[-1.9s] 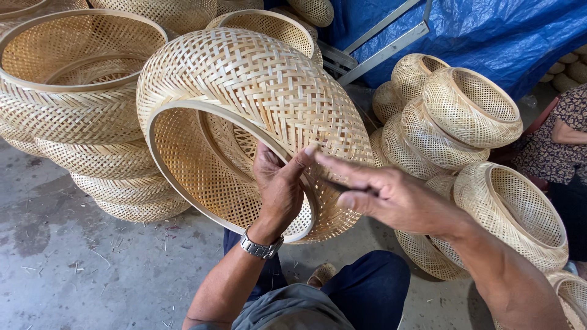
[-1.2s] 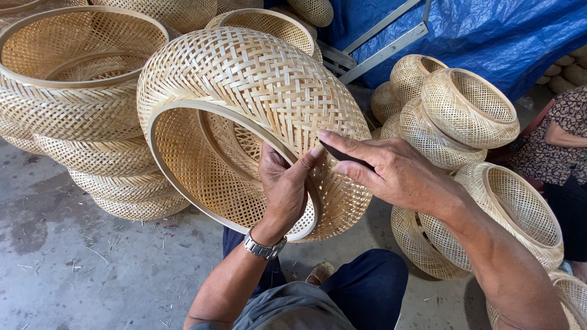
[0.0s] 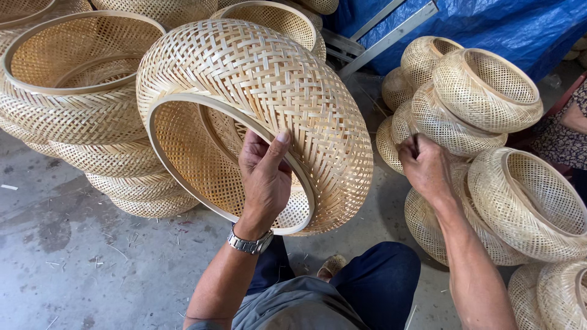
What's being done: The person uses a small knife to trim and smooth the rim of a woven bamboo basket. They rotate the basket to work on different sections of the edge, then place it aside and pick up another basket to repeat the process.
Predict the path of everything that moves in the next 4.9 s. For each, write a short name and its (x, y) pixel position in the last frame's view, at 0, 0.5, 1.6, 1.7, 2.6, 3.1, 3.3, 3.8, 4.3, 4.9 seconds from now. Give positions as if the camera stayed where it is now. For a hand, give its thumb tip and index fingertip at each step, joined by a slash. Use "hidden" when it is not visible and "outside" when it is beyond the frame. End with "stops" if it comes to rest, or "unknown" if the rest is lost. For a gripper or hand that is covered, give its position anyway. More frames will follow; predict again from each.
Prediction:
round woven bamboo basket: (255, 126) (271, 133) (275, 117) (274, 118) (269, 132) (263, 134) (261, 132) stops
small knife with wooden handle: (415, 148) (397, 154) (386, 199) (385, 200) (411, 178) (413, 168) (412, 169) (366, 166) (359, 167) (349, 163)
left hand: (281, 136)/(279, 122) (287, 146)/(292, 137) (275, 111)/(281, 105) (278, 118)/(283, 110) (296, 142)/(298, 130) (304, 150)/(299, 130) (302, 148)/(297, 129) (307, 143)/(300, 124) stops
right hand: (399, 149)/(399, 149) (358, 179)/(382, 112) (357, 198)/(375, 155) (356, 201)/(373, 159) (372, 174)/(374, 136) (351, 171)/(343, 121) (349, 172)/(342, 120) (336, 161)/(334, 114) (331, 158)/(336, 114) (326, 157)/(334, 119)

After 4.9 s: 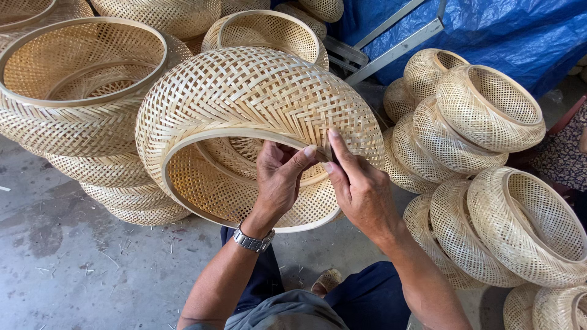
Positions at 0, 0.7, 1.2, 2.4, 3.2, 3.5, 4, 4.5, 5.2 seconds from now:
small knife with wooden handle: (349, 174) (346, 174) (404, 179) (414, 149) (408, 145) (410, 128) (401, 142) (401, 144) (418, 138)
left hand: (308, 150)/(302, 133) (308, 150)/(302, 134) (294, 147)/(288, 133) (296, 149)/(285, 132) (302, 152)/(290, 134) (304, 155)/(292, 139) (306, 156)/(294, 140) (302, 156)/(291, 139) (271, 125)/(272, 120)
right hand: (326, 168)/(336, 130) (325, 163)/(334, 128) (397, 132)/(413, 102) (343, 157)/(314, 116) (342, 157)/(313, 132) (345, 131)/(324, 98) (339, 156)/(308, 117) (339, 143)/(304, 132) (389, 116)/(385, 99)

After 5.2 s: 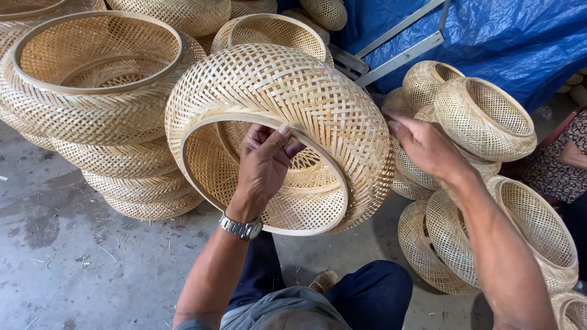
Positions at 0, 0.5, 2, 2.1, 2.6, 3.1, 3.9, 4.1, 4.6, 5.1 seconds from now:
round woven bamboo basket: (280, 139) (281, 146) (287, 154) (286, 155) (285, 154) (304, 162) (292, 150) (290, 133) (282, 131) (278, 132)
small knife with wooden handle: (422, 147) (384, 179) (372, 154) (371, 154) (385, 148) (427, 157) (408, 224) (392, 221) (399, 206) (413, 196)
left hand: (284, 129)/(285, 124) (303, 150)/(304, 141) (328, 177)/(330, 166) (328, 176)/(330, 166) (322, 174)/(324, 164) (251, 164)/(263, 151) (310, 121)/(315, 117) (307, 134)/(313, 120) (290, 137)/(295, 122) (291, 133)/(298, 123)
right hand: (395, 125)/(391, 109) (351, 168)/(356, 120) (331, 152)/(331, 129) (330, 152)/(329, 129) (341, 141)/(349, 118) (385, 163)/(392, 123) (389, 190)/(389, 180) (374, 198)/(377, 179) (387, 193)/(394, 163) (356, 193)/(363, 149)

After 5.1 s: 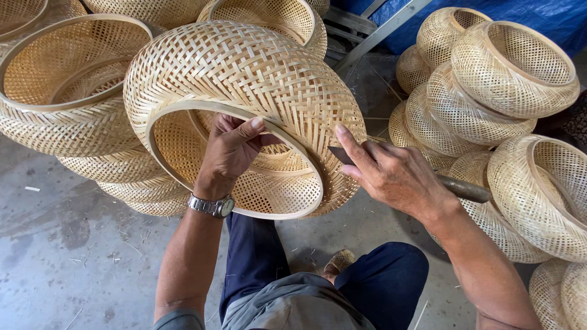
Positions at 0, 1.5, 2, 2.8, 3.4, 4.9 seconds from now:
round woven bamboo basket: (245, 119) (237, 121) (234, 121) (228, 121) (225, 124) (239, 134)
small knife with wooden handle: (404, 172) (399, 179) (405, 177) (394, 189) (391, 179) (381, 137)
left hand: (259, 119)/(266, 106) (249, 122)/(259, 111) (249, 123)/(259, 112) (250, 124)/(259, 112) (248, 126)/(256, 114) (274, 152)/(283, 140)
right hand: (344, 174)/(341, 126) (340, 179)/(325, 141) (341, 174)/(319, 140) (338, 184)/(326, 142) (337, 175)/(313, 151) (335, 140)/(356, 84)

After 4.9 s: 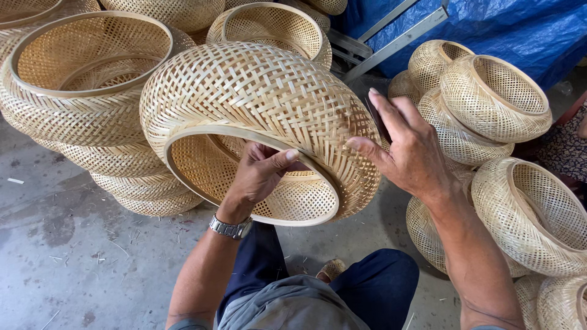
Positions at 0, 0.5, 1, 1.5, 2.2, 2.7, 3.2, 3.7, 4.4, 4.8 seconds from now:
round woven bamboo basket: (260, 134) (267, 135) (269, 135) (277, 131) (273, 124) (256, 120) (249, 117) (254, 121) (243, 126) (242, 127)
small knife with wooden handle: (394, 147) (383, 151) (385, 154) (399, 140) (395, 145) (411, 209) (361, 266) (368, 214) (349, 164) (348, 165)
left hand: (293, 154)/(301, 143) (310, 161)/(319, 154) (314, 164)/(323, 157) (231, 121)/(246, 124) (241, 114)/(252, 113) (275, 129)/(281, 124) (276, 130)/(274, 119) (280, 136)/(275, 124) (280, 146)/(276, 130) (284, 145)/(280, 127)
right hand: (352, 147)/(373, 98) (344, 149)/(367, 97) (345, 154)/(370, 103) (354, 145)/(377, 96) (352, 153)/(376, 95) (414, 161)/(398, 142) (367, 229)/(354, 224) (347, 190)/(351, 193) (328, 162)/(333, 158) (328, 161)/(334, 154)

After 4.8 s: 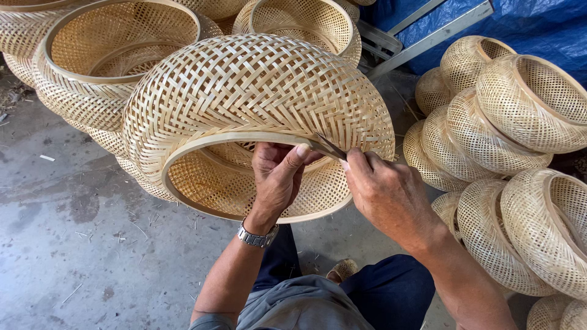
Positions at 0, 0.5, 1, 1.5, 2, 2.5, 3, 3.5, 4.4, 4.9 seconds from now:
round woven bamboo basket: (259, 128) (257, 129) (256, 130) (259, 131) (259, 131) (263, 133) (270, 136) (279, 134) (280, 135) (293, 138)
small knife with wooden handle: (367, 174) (360, 183) (373, 185) (413, 181) (364, 183) (423, 142) (416, 159) (387, 171) (436, 144) (442, 145)
left hand: (300, 148)/(297, 130) (304, 147)/(303, 130) (304, 149)/(305, 135) (301, 148)/(300, 135) (300, 147)/(297, 129) (310, 152)/(311, 136) (284, 141)/(293, 136) (299, 142)/(310, 134) (300, 144)/(312, 138) (240, 153)/(255, 128)
right hand: (346, 168)/(353, 161) (340, 165)/(349, 170) (347, 159)/(349, 165) (367, 164)/(368, 160) (337, 170)/(326, 137) (372, 132)/(380, 105) (362, 142)/(368, 124) (348, 164)/(344, 135) (391, 127)/(398, 100) (398, 136)/(409, 101)

